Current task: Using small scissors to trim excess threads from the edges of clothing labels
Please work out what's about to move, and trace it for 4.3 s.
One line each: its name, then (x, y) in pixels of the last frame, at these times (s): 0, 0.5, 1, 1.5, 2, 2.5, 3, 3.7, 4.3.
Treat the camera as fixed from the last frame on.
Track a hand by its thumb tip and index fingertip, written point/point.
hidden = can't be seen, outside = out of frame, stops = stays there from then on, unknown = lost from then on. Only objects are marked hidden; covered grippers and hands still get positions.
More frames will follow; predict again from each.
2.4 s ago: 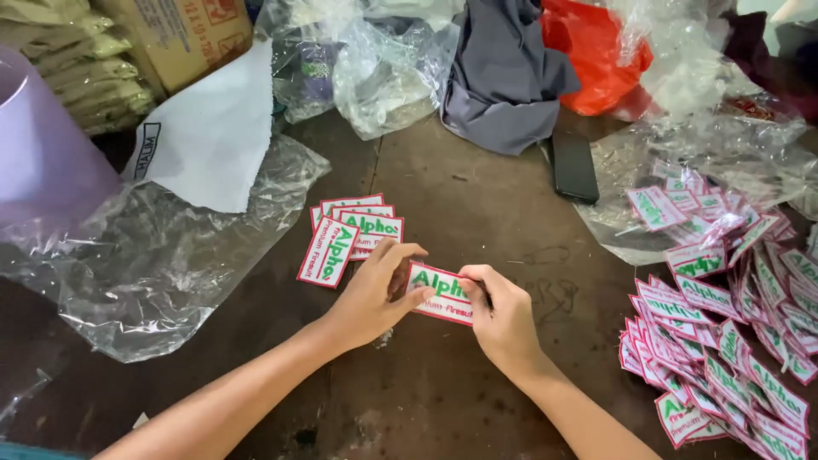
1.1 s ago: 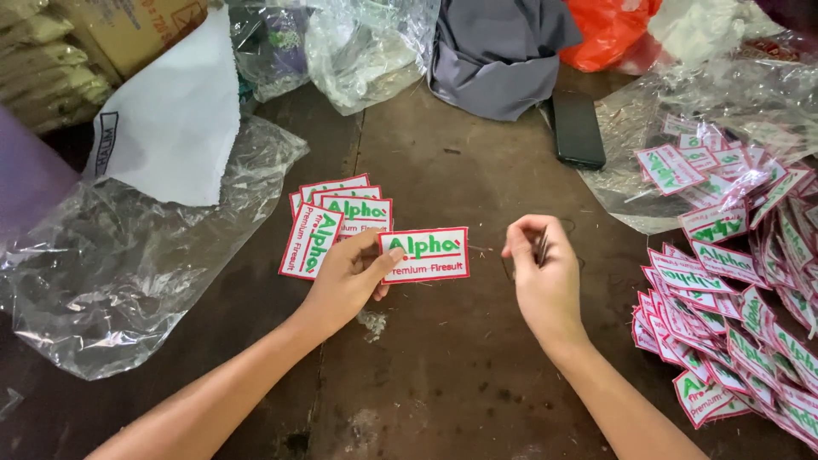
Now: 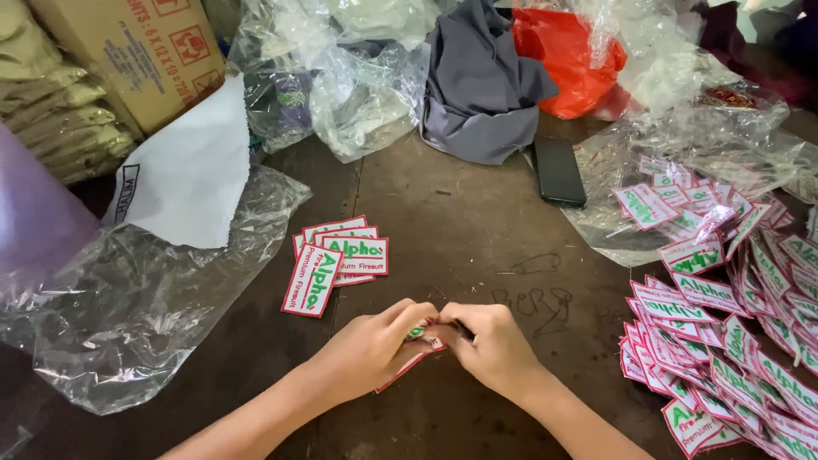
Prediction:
red-bordered Alpha clothing label: (412, 348) (403, 341) (405, 342) (402, 338) (398, 349) (398, 353) (398, 348) stops
small metal thread snips: (463, 330) (503, 277) (444, 310) (452, 304) (450, 317) (438, 328) (447, 320) (436, 324) (435, 322)
left hand: (432, 347)/(431, 323) (414, 325)/(422, 300) (418, 324)/(416, 302) (416, 319)/(413, 303) (412, 333)/(414, 332) (412, 338)/(418, 333) (412, 332)/(418, 329) stops
right hand: (430, 328)/(445, 341) (478, 286)/(500, 276) (454, 312)/(435, 329) (459, 300)/(445, 315) (456, 320)/(442, 296) (445, 330)/(446, 321) (453, 317)/(461, 318) (440, 329)/(444, 315) (440, 329)/(451, 325)

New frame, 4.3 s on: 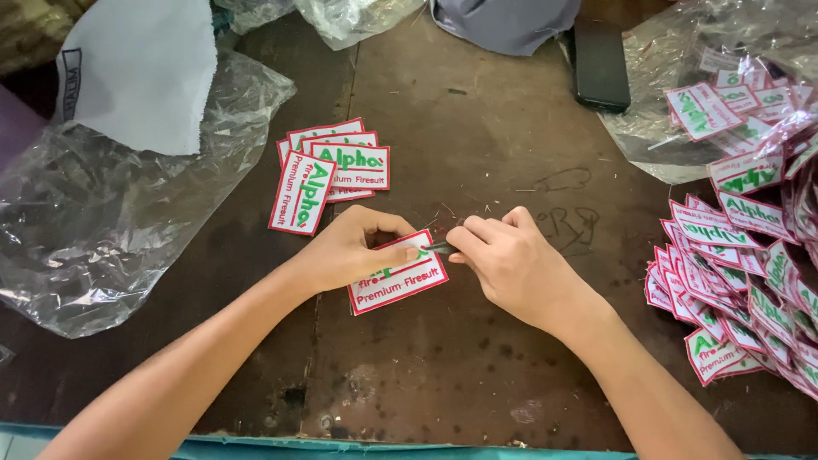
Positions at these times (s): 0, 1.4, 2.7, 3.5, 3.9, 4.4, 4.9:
red-bordered Alpha clothing label: (396, 272) (394, 274) (396, 273) (397, 270) (397, 269) (397, 246) (399, 246)
small metal thread snips: (445, 248) (451, 249) (447, 249) (454, 247) (448, 245) (456, 237) (459, 229)
left hand: (414, 255)/(421, 255) (420, 258)/(429, 241) (417, 254)/(428, 246) (418, 255)/(429, 241) (416, 249)/(421, 240) (403, 221)/(402, 212) (407, 222)/(408, 214)
right hand: (450, 255)/(463, 251) (457, 250)/(472, 246) (463, 246)/(464, 246) (468, 244)/(470, 244) (464, 237)/(470, 246) (467, 236)/(469, 231) (473, 225)/(475, 223)

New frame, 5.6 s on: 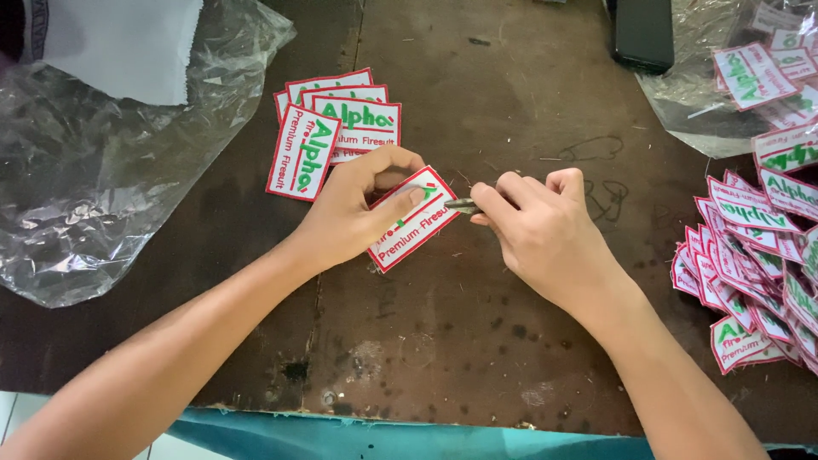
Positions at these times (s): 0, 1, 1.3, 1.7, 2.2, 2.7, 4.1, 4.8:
red-bordered Alpha clothing label: (409, 218) (437, 160) (423, 150) (417, 155) (425, 162) (424, 161) (427, 184) (425, 194)
small metal thread snips: (468, 206) (527, 178) (460, 189) (461, 194) (459, 192) (459, 194) (459, 190) (450, 199)
left hand: (420, 194)/(424, 181) (423, 178)/(421, 162) (410, 175)/(411, 154) (403, 177)/(407, 154) (407, 194)/(412, 164) (407, 191)/(410, 157) (406, 191)/(417, 170) (410, 195)/(420, 178)
right hand: (482, 203)/(485, 208) (511, 181)/(516, 154) (453, 210)/(465, 178) (454, 213)/(461, 192) (462, 211)/(460, 198) (466, 215)/(463, 206) (450, 208)/(466, 192) (452, 219)/(456, 207)

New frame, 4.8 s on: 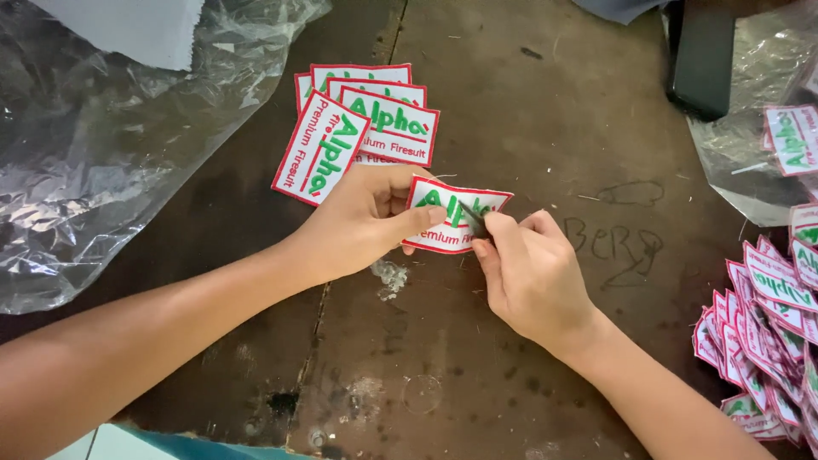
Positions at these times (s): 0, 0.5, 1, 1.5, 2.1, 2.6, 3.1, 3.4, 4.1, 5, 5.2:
red-bordered Alpha clothing label: (455, 216) (453, 218) (445, 242) (450, 248) (470, 238) (476, 212) stops
small metal thread snips: (478, 224) (477, 216) (462, 227) (478, 223) (549, 229) (516, 215) (469, 232) (470, 234) (471, 232) (460, 241) (457, 242)
left hand: (440, 216)/(451, 196) (432, 222)/(440, 194) (434, 236)/(442, 229) (433, 237)/(441, 226) (407, 167)/(438, 219) (429, 200)/(444, 207) (430, 198)/(449, 202) (436, 201)/(458, 203) (439, 205)/(453, 199) (431, 193)/(447, 198) (431, 196)/(447, 201)
right hand: (478, 247)/(483, 233) (480, 236)/(493, 203) (477, 237)/(480, 212) (496, 231)/(492, 217) (511, 220)/(506, 244) (508, 229)/(520, 195) (470, 253)/(486, 229) (469, 256)/(486, 231) (475, 261)/(488, 235) (468, 263)/(473, 243) (465, 262)/(468, 248)

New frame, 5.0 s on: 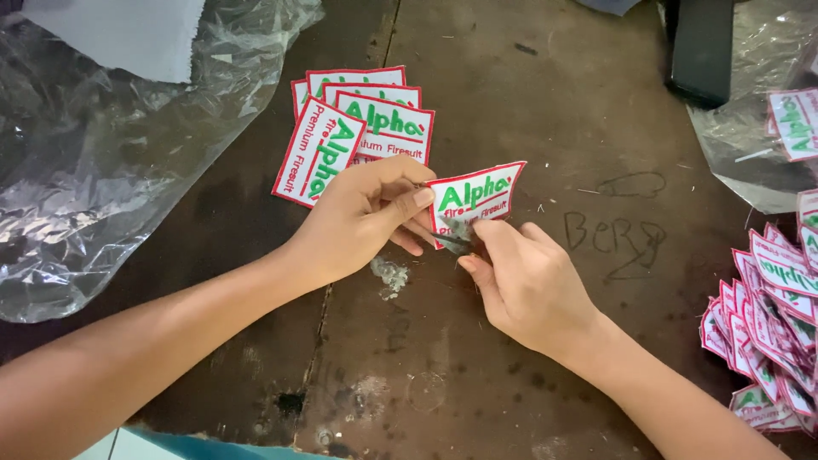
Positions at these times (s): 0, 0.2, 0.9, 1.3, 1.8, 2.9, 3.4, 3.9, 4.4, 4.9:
small metal thread snips: (460, 239) (457, 240) (468, 229) (484, 224) (463, 234) (482, 215) (482, 222) stops
left hand: (428, 192)/(444, 196) (428, 195)/(444, 199) (437, 205)/(452, 204) (434, 195)/(449, 194) (429, 187)/(443, 190) (418, 186)/(433, 181) (423, 191)/(434, 185) (428, 212)/(433, 192) (435, 212)/(437, 195) (429, 204)/(429, 184)
right hand: (469, 260)/(473, 240) (466, 259)/(469, 246) (470, 251)/(481, 233) (487, 244)/(491, 233) (471, 253)/(476, 237) (479, 235)/(495, 220) (475, 238)/(491, 223) (478, 244)/(492, 231) (486, 241)/(497, 247) (476, 243)/(493, 242)

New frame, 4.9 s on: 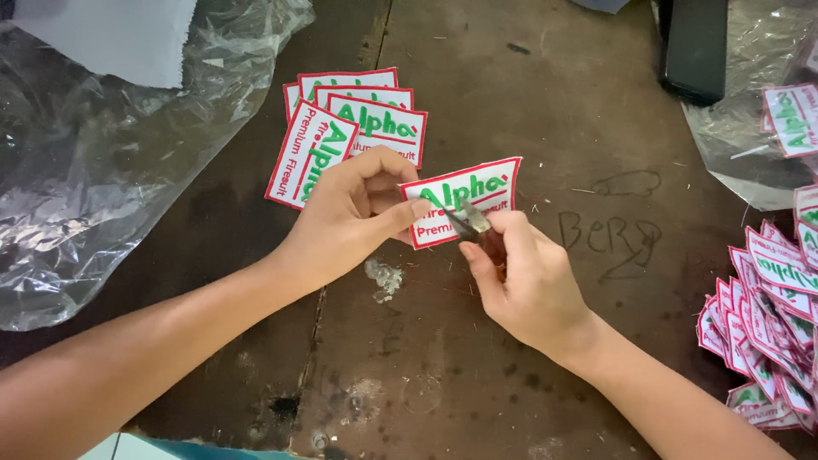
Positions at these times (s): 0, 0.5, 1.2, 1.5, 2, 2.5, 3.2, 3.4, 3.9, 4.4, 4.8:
red-bordered Alpha clothing label: (460, 202) (461, 211) (459, 214) (458, 211) (456, 210) (456, 212) (459, 220) (459, 218) (459, 201) (458, 209) (456, 207)
small metal thread snips: (472, 224) (475, 225) (474, 226) (469, 233) (468, 231) (467, 231) (462, 237) (460, 237) (466, 229) stops
left hand: (422, 207)/(422, 186) (427, 218)/(429, 197) (426, 217)/(428, 198) (426, 218)/(428, 196) (425, 212)/(428, 187) (420, 211)/(430, 188) (423, 210)/(439, 188) (419, 206)/(435, 187) (417, 197)/(426, 176) stops
right hand: (470, 245)/(487, 243) (466, 245)/(485, 233) (477, 250)/(482, 240) (467, 254)/(480, 239) (464, 254)/(481, 234) (463, 253)/(475, 230) (461, 257)/(472, 243) (462, 258)/(470, 246) (466, 248)/(478, 235) (460, 250)/(475, 233) (458, 253)/(471, 225)

